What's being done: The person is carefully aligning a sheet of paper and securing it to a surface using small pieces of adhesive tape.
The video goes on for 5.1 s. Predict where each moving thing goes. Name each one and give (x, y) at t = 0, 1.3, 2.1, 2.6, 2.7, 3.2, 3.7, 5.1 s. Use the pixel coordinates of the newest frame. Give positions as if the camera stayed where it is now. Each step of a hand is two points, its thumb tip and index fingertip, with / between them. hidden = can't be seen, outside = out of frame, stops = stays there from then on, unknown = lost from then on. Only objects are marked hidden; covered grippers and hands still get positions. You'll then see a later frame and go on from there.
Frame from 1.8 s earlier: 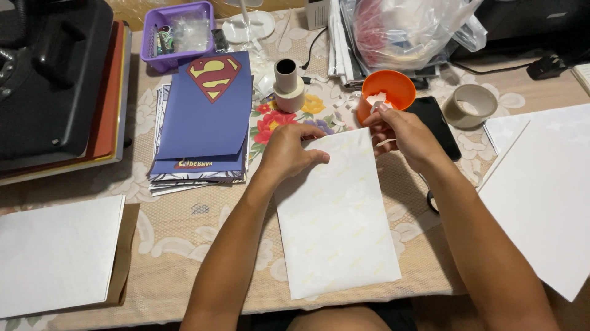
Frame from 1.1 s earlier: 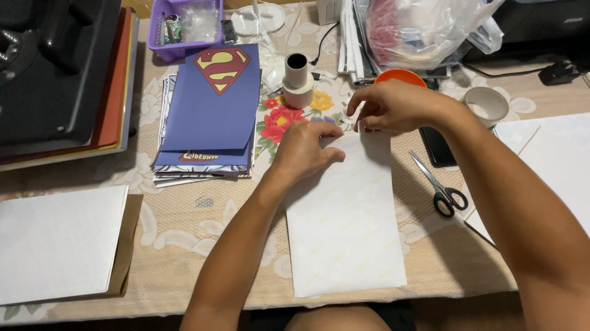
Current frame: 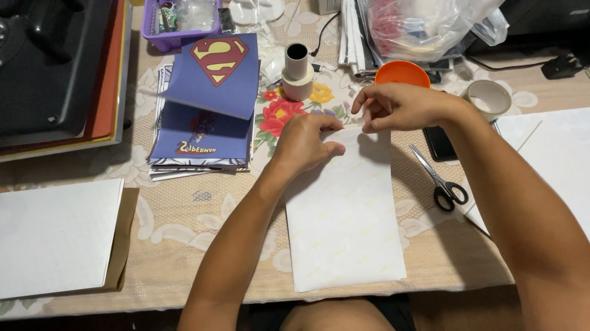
white sheet with faint yellow print: (343, 207) (343, 206) (342, 206) (342, 207) (342, 206) (341, 204) (345, 207) (317, 164)
left hand: (343, 151)/(342, 128) (342, 152)/(341, 129) (341, 151)/(340, 128) (339, 152)/(336, 129) (332, 151)/(327, 124) (297, 141)/(301, 121) (307, 141)/(307, 123) (235, 181)/(232, 162)
right hand: (364, 132)/(353, 118) (357, 139)/(351, 116) (356, 129)/(354, 111) (356, 126)/(358, 127) (356, 130)/(356, 127) (358, 131)/(359, 124) (359, 130)/(362, 125) (396, 147)/(390, 129)

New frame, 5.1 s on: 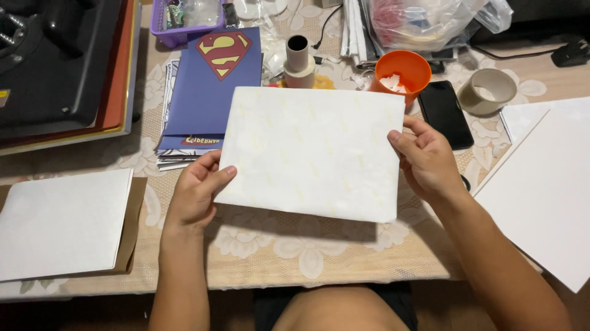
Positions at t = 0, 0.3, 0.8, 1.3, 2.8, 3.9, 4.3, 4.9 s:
white sheet with faint yellow print: (313, 152) (307, 140) (326, 192) (328, 195) (328, 191) (326, 197) stops
left hand: (233, 168)/(230, 150) (236, 174)/(232, 158) (231, 195)/(259, 170) (295, 139)/(282, 120) (290, 142)/(275, 111) (287, 137)/(277, 133) (291, 148)/(287, 134) (280, 132)/(275, 126)
right hand: (390, 133)/(386, 117) (374, 164)/(373, 133) (383, 137)/(368, 117) (357, 141)/(346, 123) (372, 130)/(375, 113) (357, 132)/(364, 121) stops

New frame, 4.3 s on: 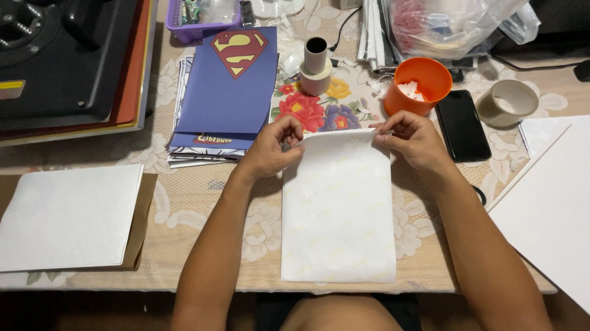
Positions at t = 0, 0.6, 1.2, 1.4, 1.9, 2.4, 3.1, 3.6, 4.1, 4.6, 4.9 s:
left hand: (306, 153)/(302, 139) (295, 137)/(291, 130) (288, 131)/(285, 128) (287, 130)/(282, 126) (291, 152)/(287, 125) (290, 133)/(295, 133) (293, 143)/(290, 145) (326, 162)/(308, 139) (326, 169)/(296, 142) (321, 166)/(297, 142) (299, 153)/(292, 135)
right hand: (376, 140)/(384, 130) (375, 140)/(383, 128) (375, 137)/(383, 115) (377, 138)/(382, 121) (381, 141)/(385, 123) (381, 141)/(386, 124) (319, 182)/(324, 145) (316, 196)/(318, 148) (318, 196)/(324, 146) stops

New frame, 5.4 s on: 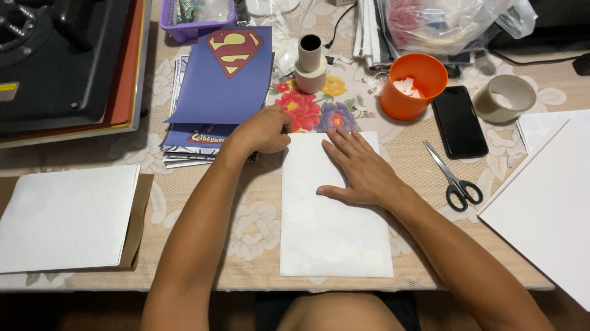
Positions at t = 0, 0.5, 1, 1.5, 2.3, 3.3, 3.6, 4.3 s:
white sheet with faint yellow print: (335, 203) (334, 204) (335, 205) (337, 209) (340, 213) (350, 201) stops
left hand: (287, 138)/(288, 135) (299, 128)/(292, 134) (302, 129)/(292, 134) (296, 140)/(287, 142) (282, 147)/(282, 139) (308, 145)/(310, 127) (308, 146)/(309, 129) (343, 147)/(341, 143)
right hand: (316, 192)/(321, 143) (323, 181)/(335, 131) (327, 181)/(337, 135) (327, 183)/(337, 135) (343, 163)/(349, 132) (382, 148)/(389, 125) (371, 148)/(380, 123) (366, 138)/(365, 125)

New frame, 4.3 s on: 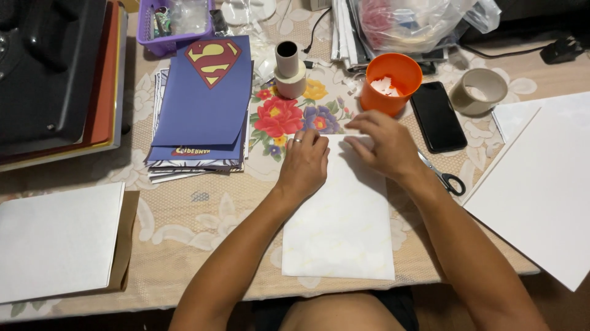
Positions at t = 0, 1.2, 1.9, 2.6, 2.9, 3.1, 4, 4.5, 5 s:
small strip of adhesive tape: hidden hidden (368, 101) (335, 153) stops
left hand: (327, 150)/(325, 146) (327, 152)/(323, 149) (325, 144)/(321, 138) (334, 158)/(332, 159) stops
right hand: (348, 140)/(346, 127) (390, 86)/(383, 81) (370, 101)/(374, 87) (335, 152)/(338, 145) (334, 156)/(336, 149) (334, 157)/(337, 146) (333, 161)/(331, 155) stops

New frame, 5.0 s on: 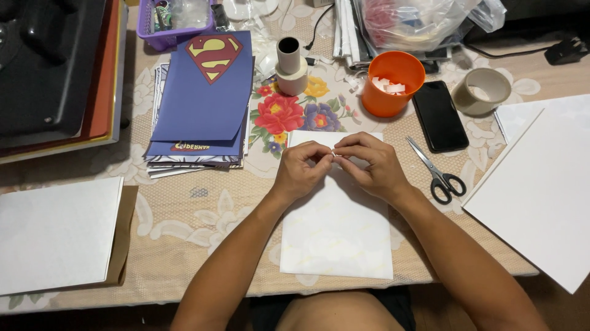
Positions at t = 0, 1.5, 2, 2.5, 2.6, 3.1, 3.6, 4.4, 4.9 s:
small strip of adhesive tape: (333, 154) (355, 143) (357, 140) (344, 122) (341, 118) (325, 96) (307, 108) (307, 110) (300, 117)
left hand: (332, 157)/(334, 156) (305, 172)/(300, 137) (308, 168)/(298, 138) (310, 131)/(307, 121) (310, 129)/(310, 124) (295, 119)/(307, 117) (292, 124)/(303, 128) (291, 127)/(302, 131) (294, 123)/(303, 117)
right hand: (336, 157)/(333, 152) (374, 127)/(355, 139) (371, 129)/(356, 139) (399, 111)/(366, 130) (401, 109)/(369, 128) (330, 93)/(326, 90) (309, 101)/(308, 106) (314, 102)/(310, 109) (317, 137)/(298, 109)

